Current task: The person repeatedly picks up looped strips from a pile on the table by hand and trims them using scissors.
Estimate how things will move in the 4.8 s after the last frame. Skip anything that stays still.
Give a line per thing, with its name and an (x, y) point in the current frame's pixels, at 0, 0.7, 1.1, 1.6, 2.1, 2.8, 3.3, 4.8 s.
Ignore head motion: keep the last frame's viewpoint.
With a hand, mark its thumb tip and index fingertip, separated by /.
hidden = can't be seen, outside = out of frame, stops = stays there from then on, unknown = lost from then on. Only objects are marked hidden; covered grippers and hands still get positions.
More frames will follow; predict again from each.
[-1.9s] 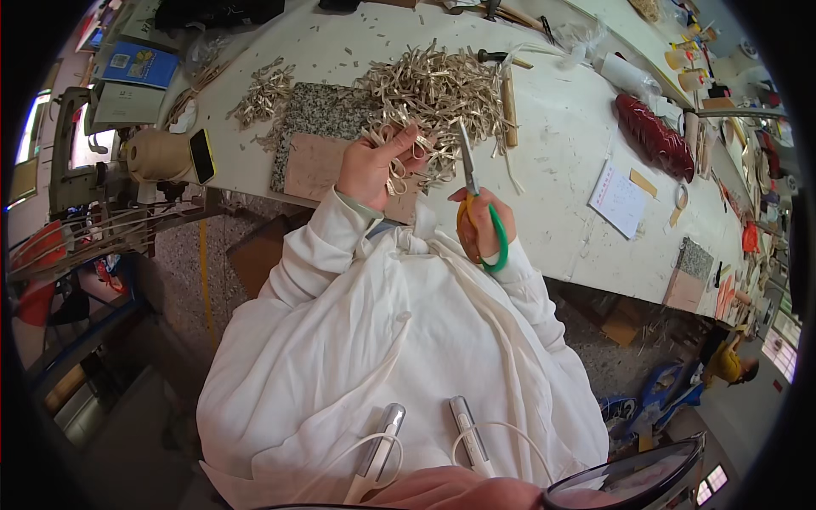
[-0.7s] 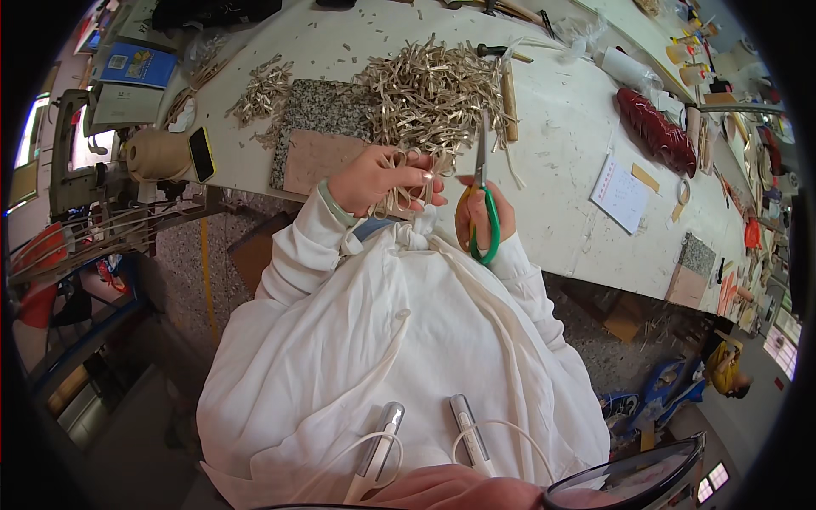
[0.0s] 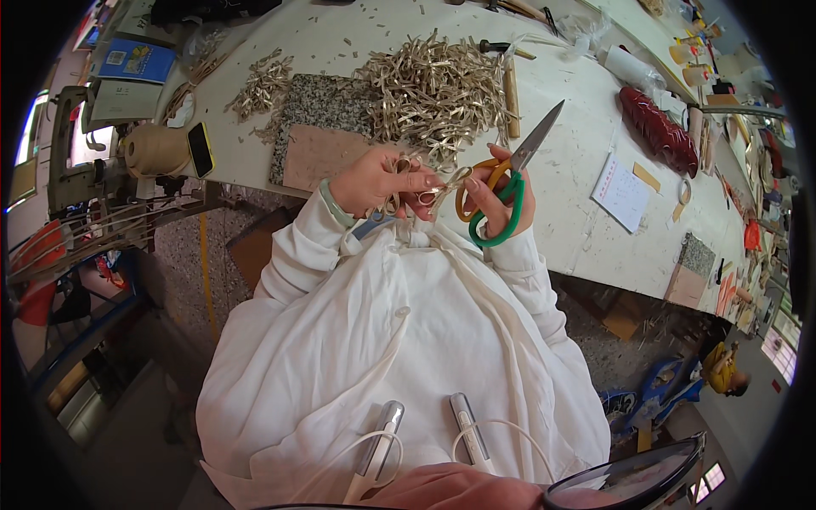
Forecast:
green and yellow handled scissors: (513, 172) (527, 179) (610, 321) (501, 209) (465, 208) (447, 188) (425, 208) (432, 199)
bunch of gold looped strips: (421, 186) (398, 152) (299, 125) hidden hidden hidden hidden hidden
bunch of gold looped strips: hidden hidden (392, 165) (392, 165) (405, 161) (383, 152) (377, 153) (370, 112)
left hand: (432, 180)/(439, 187) (421, 153)/(429, 160) (302, 109)/(304, 110) (377, 144)/(380, 135) (396, 171)/(398, 162) (390, 151)/(408, 152) (388, 158)/(403, 162) (368, 111)/(380, 106)
right hand: (472, 184)/(491, 151) (494, 186)/(513, 160) (600, 311)/(613, 320) (475, 214)/(496, 201) (441, 211)/(461, 201) (417, 195)/(444, 168) (402, 228)/(422, 204) (416, 203)/(420, 201)

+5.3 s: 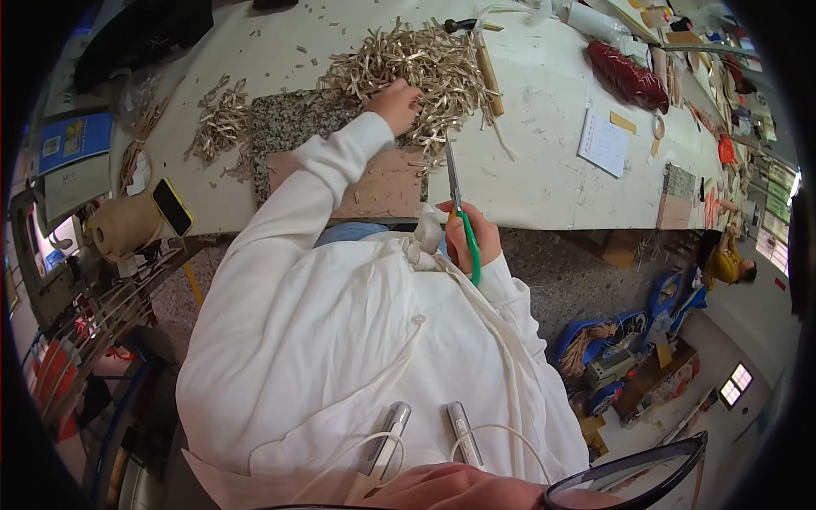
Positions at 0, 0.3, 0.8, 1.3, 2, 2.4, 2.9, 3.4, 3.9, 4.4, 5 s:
green and yellow handled scissors: (459, 210) (475, 204) (465, 210) (450, 214) (443, 217) (452, 209) (445, 206) (426, 207) (438, 215) (436, 216) (449, 213)
bunch of gold looped strips: (393, 142) (399, 143) (409, 144) (385, 154) (389, 180) (376, 168) (365, 160) (355, 152) (328, 156) (368, 156) (380, 163)
left hand: (417, 107)/(417, 95) (424, 103)/(423, 94) (410, 153)/(423, 140) (386, 136)/(406, 135) (397, 176)/(412, 174) (387, 157)/(394, 158) (388, 144)/(375, 126) (351, 158)/(363, 144) (345, 154)/(342, 131) (373, 145)/(385, 134) (385, 153)/(394, 148)
right hand: (447, 219)/(445, 214) (465, 206)/(458, 207) (456, 219)/(455, 203) (439, 221)/(440, 212) (431, 232)/(433, 213) (443, 213)/(434, 217) (433, 210)/(433, 213) (418, 219)/(423, 211) (425, 230)/(426, 214) (422, 236)/(428, 208) (439, 227)/(438, 210)

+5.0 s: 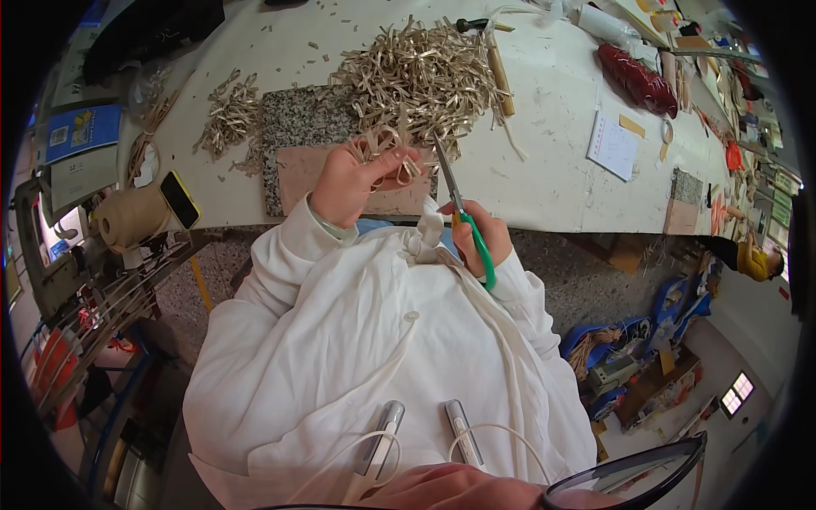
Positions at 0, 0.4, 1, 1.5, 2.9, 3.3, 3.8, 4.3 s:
bunch of gold looped strips: (393, 158) (397, 173) (399, 174) (375, 118) (389, 143) (391, 143) (396, 154) (400, 167)
left hand: (398, 148)/(407, 143) (407, 178)/(416, 173) (407, 177)/(414, 173) (384, 121)/(375, 111) (400, 130)/(410, 123) (404, 130)/(412, 120) (406, 144)/(413, 142) (415, 166)/(421, 165)
right hand: (451, 224)/(450, 208) (437, 234)/(438, 208) (444, 222)/(441, 216) (439, 214)/(441, 209) (435, 217)/(440, 192) (449, 212)/(438, 199) (451, 217)/(445, 196) (442, 220)/(441, 197)

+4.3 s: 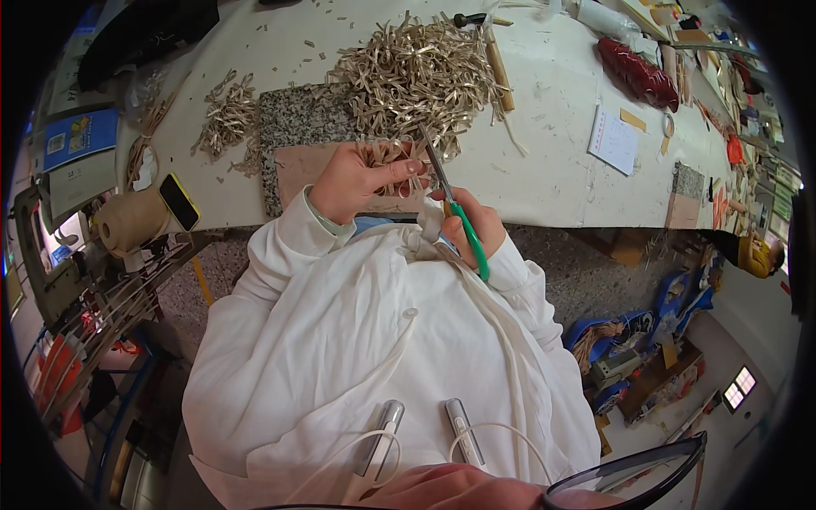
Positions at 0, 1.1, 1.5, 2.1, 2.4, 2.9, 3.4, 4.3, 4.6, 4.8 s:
green and yellow handled scissors: (453, 201) (455, 190) (446, 198) (437, 190) (437, 190) (438, 188) (443, 187) (453, 189) (449, 194) (443, 193)
bunch of gold looped strips: hidden hidden hidden (359, 113) (356, 115) (371, 125) (400, 125) (410, 151) (400, 125) (400, 128)
left hand: (413, 165)/(420, 164) (347, 113)/(344, 102) (380, 108)/(380, 96) (362, 119)/(357, 107) (362, 127)/(354, 115) (370, 110)/(392, 108) (401, 127)/(409, 115) (408, 145)/(415, 141) (389, 125)/(399, 118) (391, 128)/(401, 121)
right hand: (441, 218)/(441, 194) (442, 201)/(445, 193) (432, 206)/(439, 198) (422, 199)/(434, 190) (423, 200)/(433, 190) (423, 197)/(434, 186) (436, 193)/(432, 183) (443, 193)/(441, 193) (440, 200)/(437, 189) (433, 200)/(432, 188)

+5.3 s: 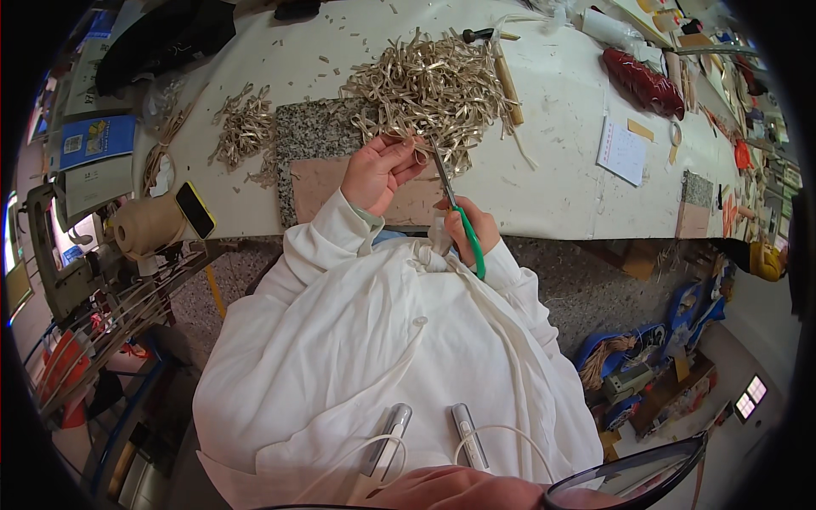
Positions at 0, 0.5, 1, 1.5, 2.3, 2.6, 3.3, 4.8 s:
bunch of gold looped strips: (411, 145) (356, 125) (373, 134) (389, 146) (401, 162) (400, 164) (403, 165) (390, 147)
left hand: (403, 144)/(411, 137) (351, 129)/(356, 118) (372, 137)/(371, 129) (394, 142)/(394, 137) (413, 159)/(417, 158) (415, 160)/(418, 160) (413, 163)/(416, 162) (400, 137)/(405, 129)

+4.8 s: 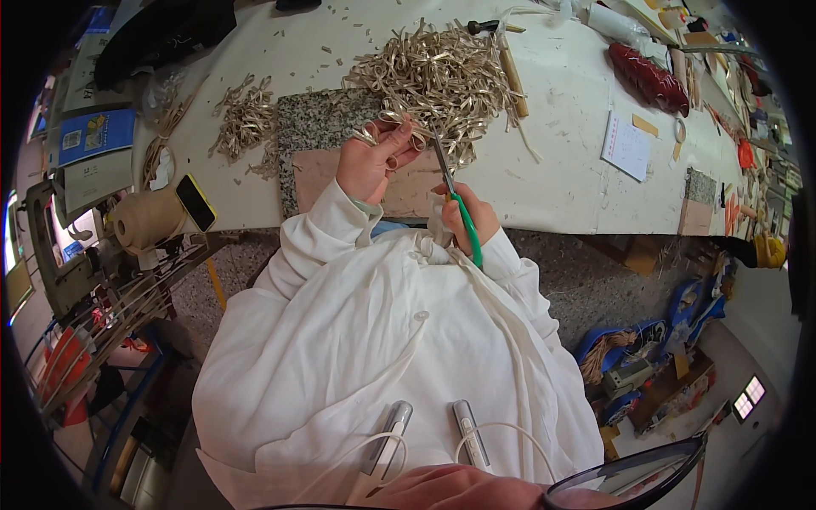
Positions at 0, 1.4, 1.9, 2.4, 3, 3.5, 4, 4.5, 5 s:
bunch of gold looped strips: (394, 138) (404, 159) (371, 162) (399, 125) (400, 134) (394, 149) (399, 143) (401, 143) (409, 163)
left hand: (404, 128)/(409, 120) (410, 154)/(417, 145) (378, 153)/(385, 136) (408, 134)/(397, 119) (398, 135)/(402, 125) (390, 121)/(416, 120) (403, 126)/(414, 117) (407, 127)/(417, 118) (421, 157)/(429, 151)

